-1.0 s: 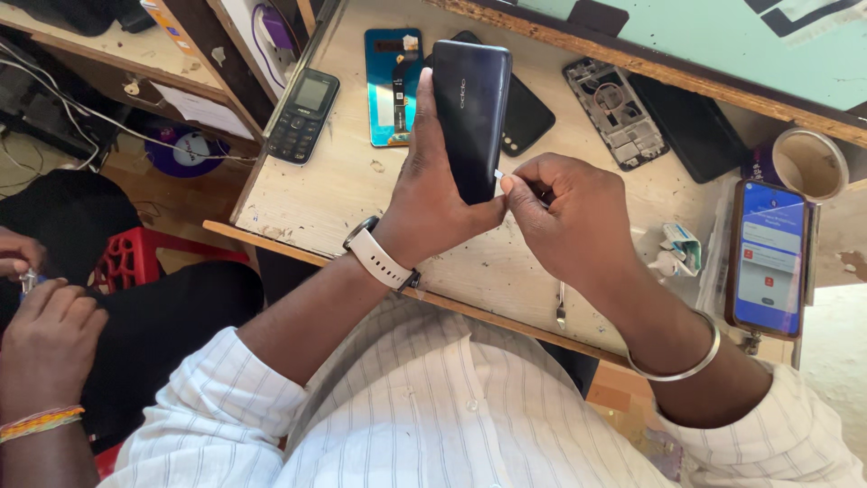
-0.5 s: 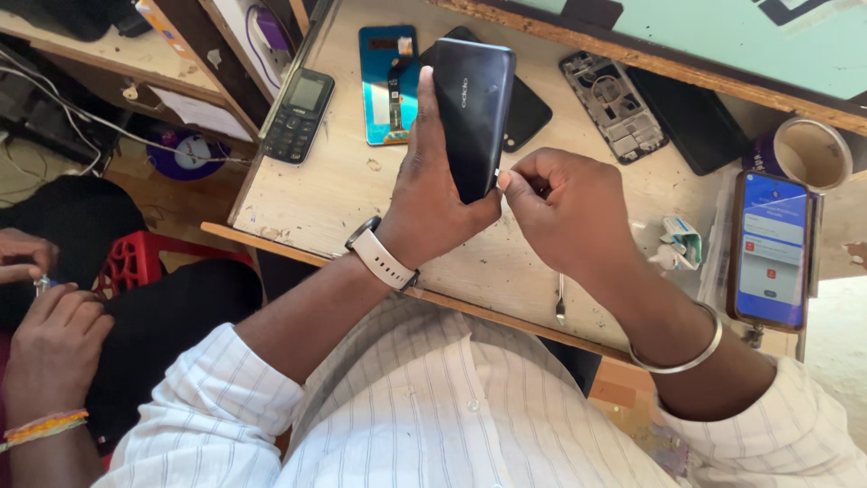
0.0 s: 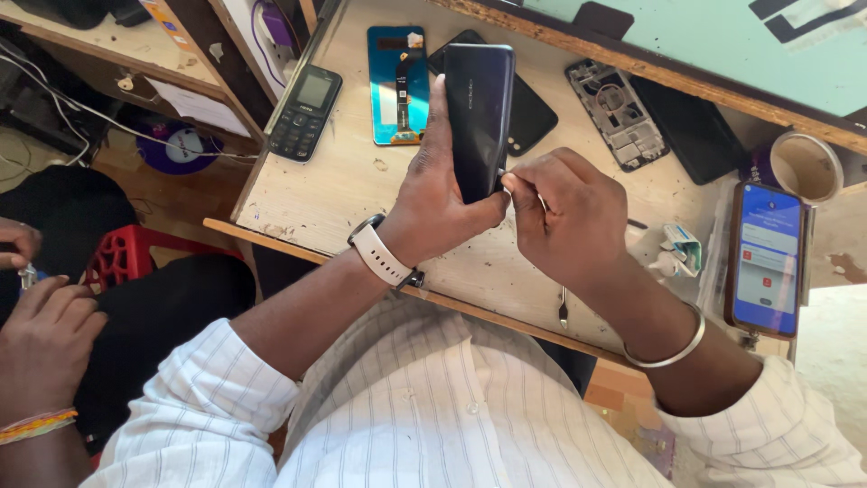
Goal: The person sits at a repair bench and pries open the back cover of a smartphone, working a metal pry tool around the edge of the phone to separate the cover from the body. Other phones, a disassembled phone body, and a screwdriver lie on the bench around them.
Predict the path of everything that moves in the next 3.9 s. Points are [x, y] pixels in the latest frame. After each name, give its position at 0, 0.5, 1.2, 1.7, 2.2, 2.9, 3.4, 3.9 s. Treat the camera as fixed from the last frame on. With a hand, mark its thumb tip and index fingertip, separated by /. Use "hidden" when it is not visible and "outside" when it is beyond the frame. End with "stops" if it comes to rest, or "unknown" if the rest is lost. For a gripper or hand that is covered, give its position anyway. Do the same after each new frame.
dark blue Oppo smartphone: [477, 126] [480, 128] [488, 132] [486, 131] [493, 134] [486, 141] [491, 150] [502, 139]
metal pry tool: [504, 174] [512, 153] [518, 153] [515, 155] [520, 153] [514, 159] [514, 159] [530, 153]
left hand: [499, 196]/[430, 74] [509, 189]/[425, 76] [510, 196]/[432, 78] [508, 196]/[432, 78] [511, 201]/[441, 84] [516, 179]/[452, 89] [510, 185]/[481, 108] [518, 189]/[459, 87]
right hand: [511, 177]/[515, 179] [519, 165]/[524, 177] [521, 162]/[521, 172] [523, 160]/[530, 165] [528, 159]/[537, 164] [522, 166]/[523, 172] [523, 163]/[529, 165] [530, 160]/[541, 164]

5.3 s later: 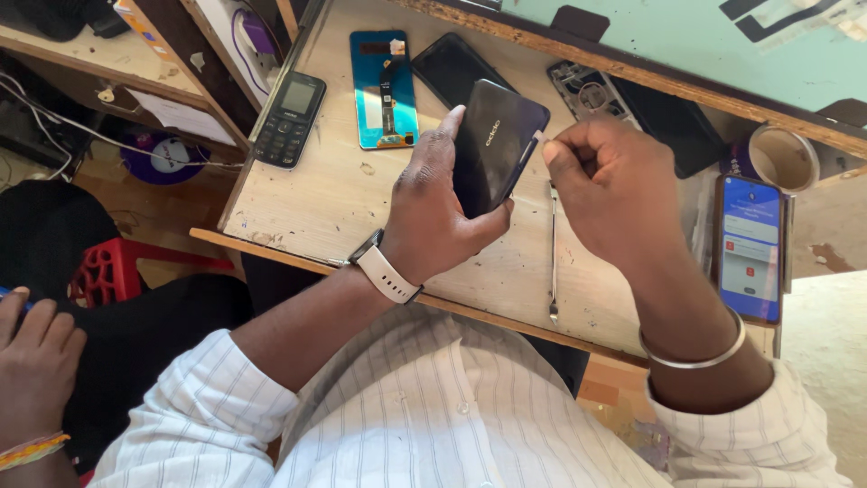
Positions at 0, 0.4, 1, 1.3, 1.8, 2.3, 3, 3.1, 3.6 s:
dark blue Oppo smartphone: [493, 156] [493, 161] [501, 166] [502, 163] [505, 154] [468, 129] [481, 142] [484, 143] [486, 148]
metal pry tool: [542, 137] [544, 140] [541, 157] [552, 159] [563, 148] [557, 120] [571, 237] stops
left hand: [506, 202]/[457, 103] [504, 201]/[459, 111] [501, 204]/[482, 123] [501, 208]/[479, 118] [516, 198]/[516, 60] [501, 148]/[448, 37] [506, 174]/[452, 40] [506, 177]/[453, 40] [516, 181]/[450, 52]
right hand: [549, 150]/[557, 152] [550, 158]/[555, 156] [512, 174]/[506, 143] [512, 182]/[506, 140] [523, 174]/[534, 86] [549, 142]/[542, 113] [529, 175]/[526, 186] [530, 173]/[526, 187] [528, 168]/[524, 180]

